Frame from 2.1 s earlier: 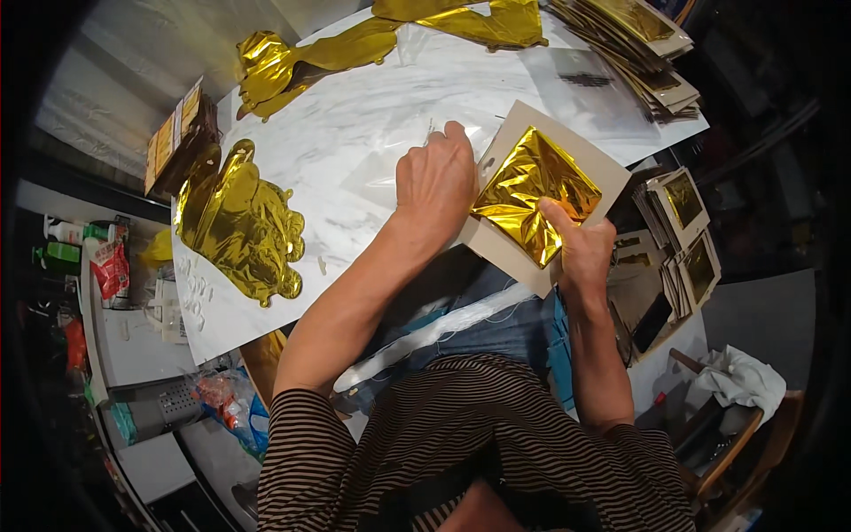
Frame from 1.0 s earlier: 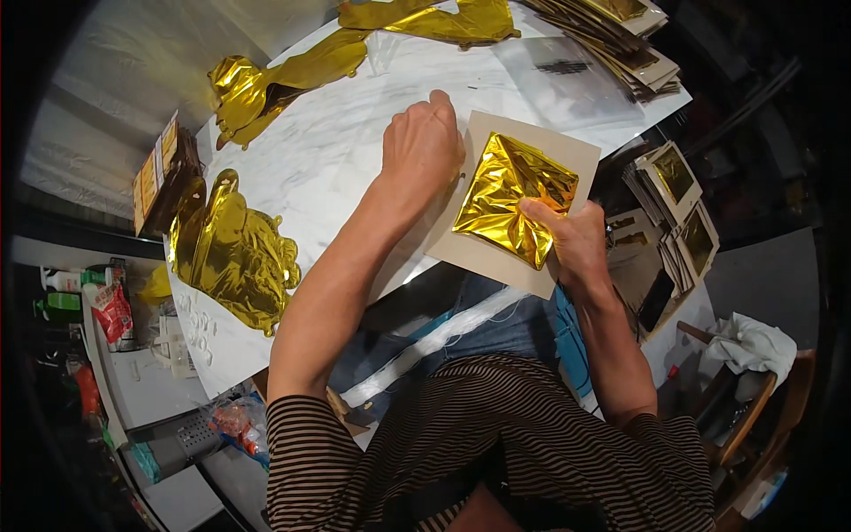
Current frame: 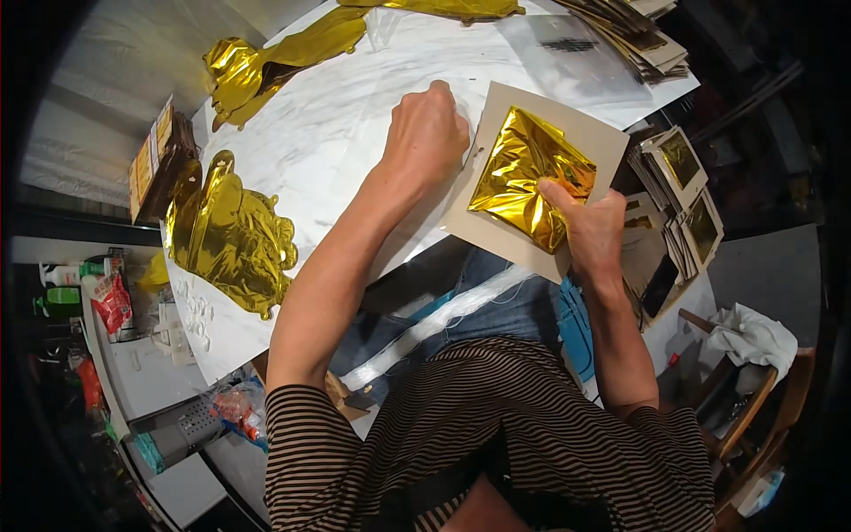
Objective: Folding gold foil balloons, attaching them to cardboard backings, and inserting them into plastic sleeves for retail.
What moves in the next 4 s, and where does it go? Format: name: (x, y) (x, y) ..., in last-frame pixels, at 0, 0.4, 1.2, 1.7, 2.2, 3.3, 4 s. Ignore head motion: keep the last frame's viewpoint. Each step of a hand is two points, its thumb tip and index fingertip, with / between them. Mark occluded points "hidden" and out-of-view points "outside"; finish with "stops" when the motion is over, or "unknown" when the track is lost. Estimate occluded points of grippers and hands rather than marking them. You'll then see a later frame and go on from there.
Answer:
cardboard backing with folded gold balloon: (535, 180) (529, 181) (521, 213) (510, 220) (500, 217) (487, 215) (497, 215)
clear plastic sleeve: (386, 140) (391, 141) (406, 149) (405, 150) (408, 147) (396, 144) (387, 146)
left hand: (448, 113)/(443, 116) (476, 115)/(466, 115) (477, 205)/(480, 179) (455, 218)/(472, 174) (428, 223)/(432, 204) (418, 219)/(419, 193) (401, 230)/(402, 216)
right hand: (542, 185)/(550, 171) (538, 187)/(545, 173) (525, 217)/(525, 201) (528, 246)/(521, 266) (519, 246)/(514, 272) (509, 241)/(502, 248) (489, 241)/(504, 216)

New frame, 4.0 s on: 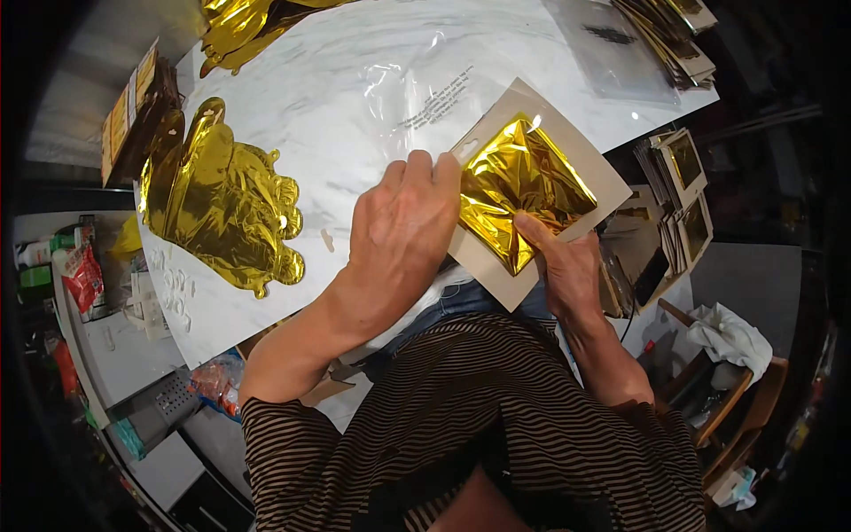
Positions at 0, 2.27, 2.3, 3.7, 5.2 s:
cardboard backing with folded gold balloon: (527, 193) (458, 188) (457, 187) (436, 195) (410, 152)
clear plastic sleeve: (425, 104) (446, 180) (445, 179) (431, 185) (413, 159)
left hand: (431, 200)/(435, 185) (467, 189)/(467, 153) (481, 199)/(472, 151) (458, 276)/(491, 248) (407, 138)/(378, 93)
right hand: (519, 220)/(530, 195) (499, 220)/(494, 243) (499, 223)/(493, 241) (469, 230)/(465, 206) outside

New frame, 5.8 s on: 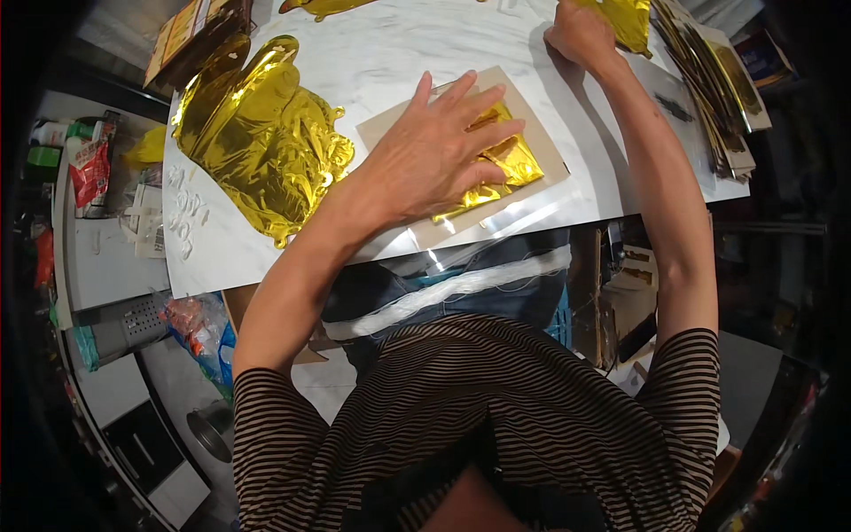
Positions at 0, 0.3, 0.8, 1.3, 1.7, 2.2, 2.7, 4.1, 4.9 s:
cardboard backing with folded gold balloon: (465, 157) (463, 150) (467, 149) (468, 150) (460, 149) (451, 141) (452, 139) (461, 156) (463, 149)
clear plastic sleeve: (465, 165) (465, 158) (468, 156) (469, 155) (464, 155) (453, 151) (454, 150) (461, 156) (460, 149)
thin clear straw: (551, 40) (569, 66) (569, 195) (551, 172) hidden hidden hidden hidden hidden
left hand: (494, 167)/(516, 119) (510, 197)/(515, 125) (518, 205)/(521, 125) (518, 208)/(531, 132) (530, 210)/(555, 146) (515, 203)/(543, 140) unknown
right hand: (561, 32)/(568, 29) (585, 80)/(590, 75) (596, 212)/(592, 199) (569, 179)/(573, 161) (565, 171)/(569, 164) (595, 232)/(583, 233) (555, 182)/(564, 177) (544, 205)/(557, 198) (569, 176)/(594, 182)

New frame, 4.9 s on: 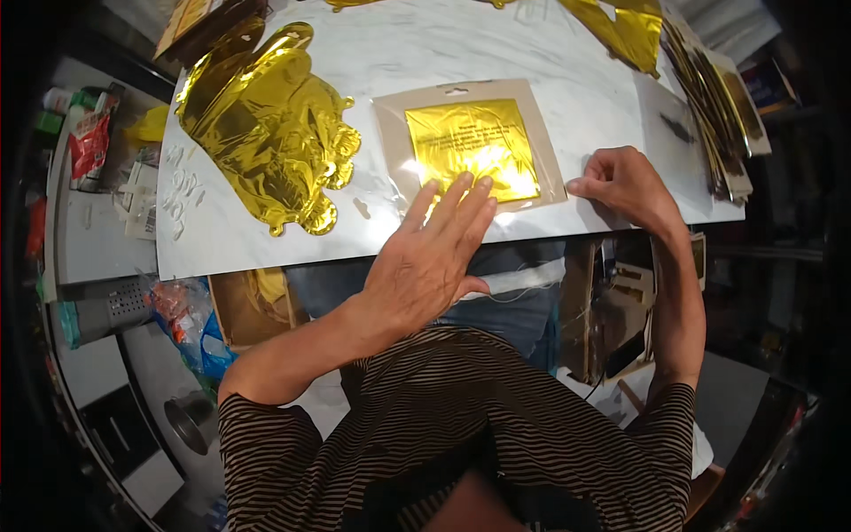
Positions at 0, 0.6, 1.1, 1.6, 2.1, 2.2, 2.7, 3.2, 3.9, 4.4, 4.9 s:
cardboard backing with folded gold balloon: (471, 150) (479, 147) (539, 88) (754, 91) (743, 99) stops
clear plastic sleeve: (468, 150) (476, 147) (539, 88) (754, 91) (743, 99) stops
gold foil bikini-shaped balloon with triangular hole: (618, 29) (618, 29) (618, 29) (618, 29) (618, 29) (618, 29) (601, 1) (602, 12) (610, 14) outside hidden
left hand: (481, 295)/(491, 202) (483, 288)/(496, 198) (460, 213)/(434, 134) (454, 203)/(447, 141) (453, 203)/(449, 141) (467, 202)/(457, 139) (470, 185)/(469, 111) (547, 23)/outside (562, 6)/(564, 5) (574, 19)/(560, 2) outside
right hand: (574, 188)/(598, 195) (510, 94)/(520, 78) (622, 97)/(621, 80) (777, 109)/(772, 110) (761, 118)/(759, 126) (773, 117)/(774, 125) (600, 42)/(607, 49) (603, 31)/(608, 28) (621, 3)/(637, 16) unknown

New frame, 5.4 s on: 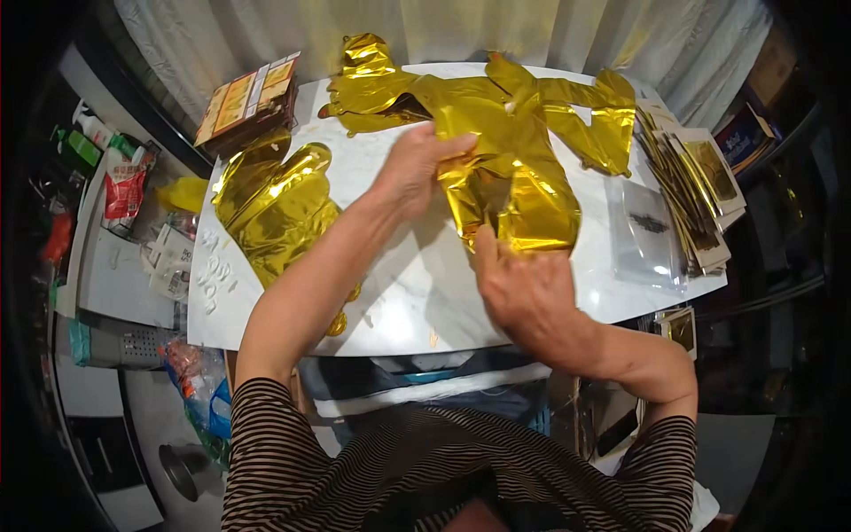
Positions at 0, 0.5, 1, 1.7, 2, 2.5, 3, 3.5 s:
gold foil bikini-shaped balloon with triangular hole: (505, 166) (450, 239) (461, 265) (465, 254) stops
long gold foil balloon: (396, 90) (396, 90) (396, 90) (396, 90) (396, 90) (423, 87) (422, 89) (429, 89)
left hand: (464, 131)/(470, 130) (396, 184)/(386, 162) (397, 208)/(422, 171) (435, 280)/(435, 219) (428, 224)/(427, 183) (432, 127)/(424, 112) (477, 102)/(472, 95) (465, 92)/(465, 88)
right hand: (487, 264)/(491, 244) (478, 264)/(483, 214) (506, 302)/(526, 275) (522, 254)/(526, 210) (485, 158)/(497, 147) (486, 117)/(490, 116) (485, 117)/(487, 103) (491, 117)/(493, 115)

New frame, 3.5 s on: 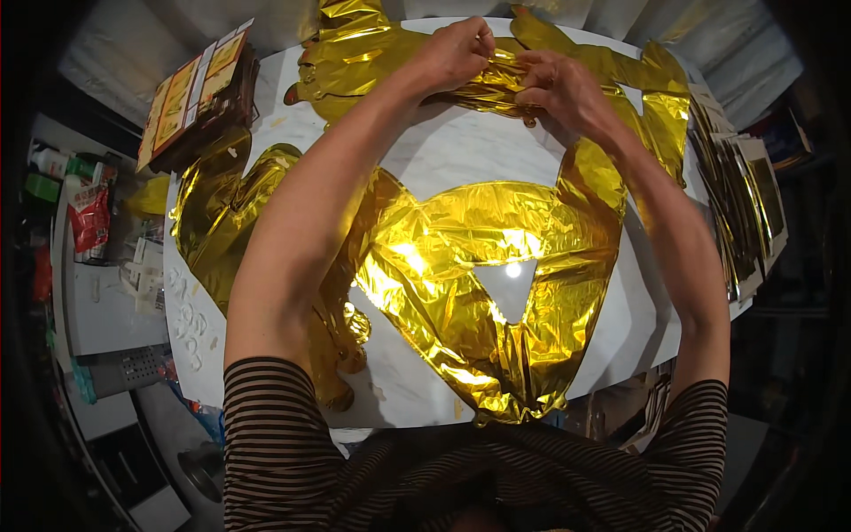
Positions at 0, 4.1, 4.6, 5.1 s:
long gold foil balloon: (459, 73) (625, 233) (566, 228) (539, 290)
left hand: (490, 59)/(489, 53) (442, 17)/(505, 77) (526, 110)/(517, 114) (483, 137)/(472, 146)
right hand: (526, 96)/(529, 92) (560, 362)/(568, 359) (533, 352)/(535, 347) (542, 387)/(534, 379)

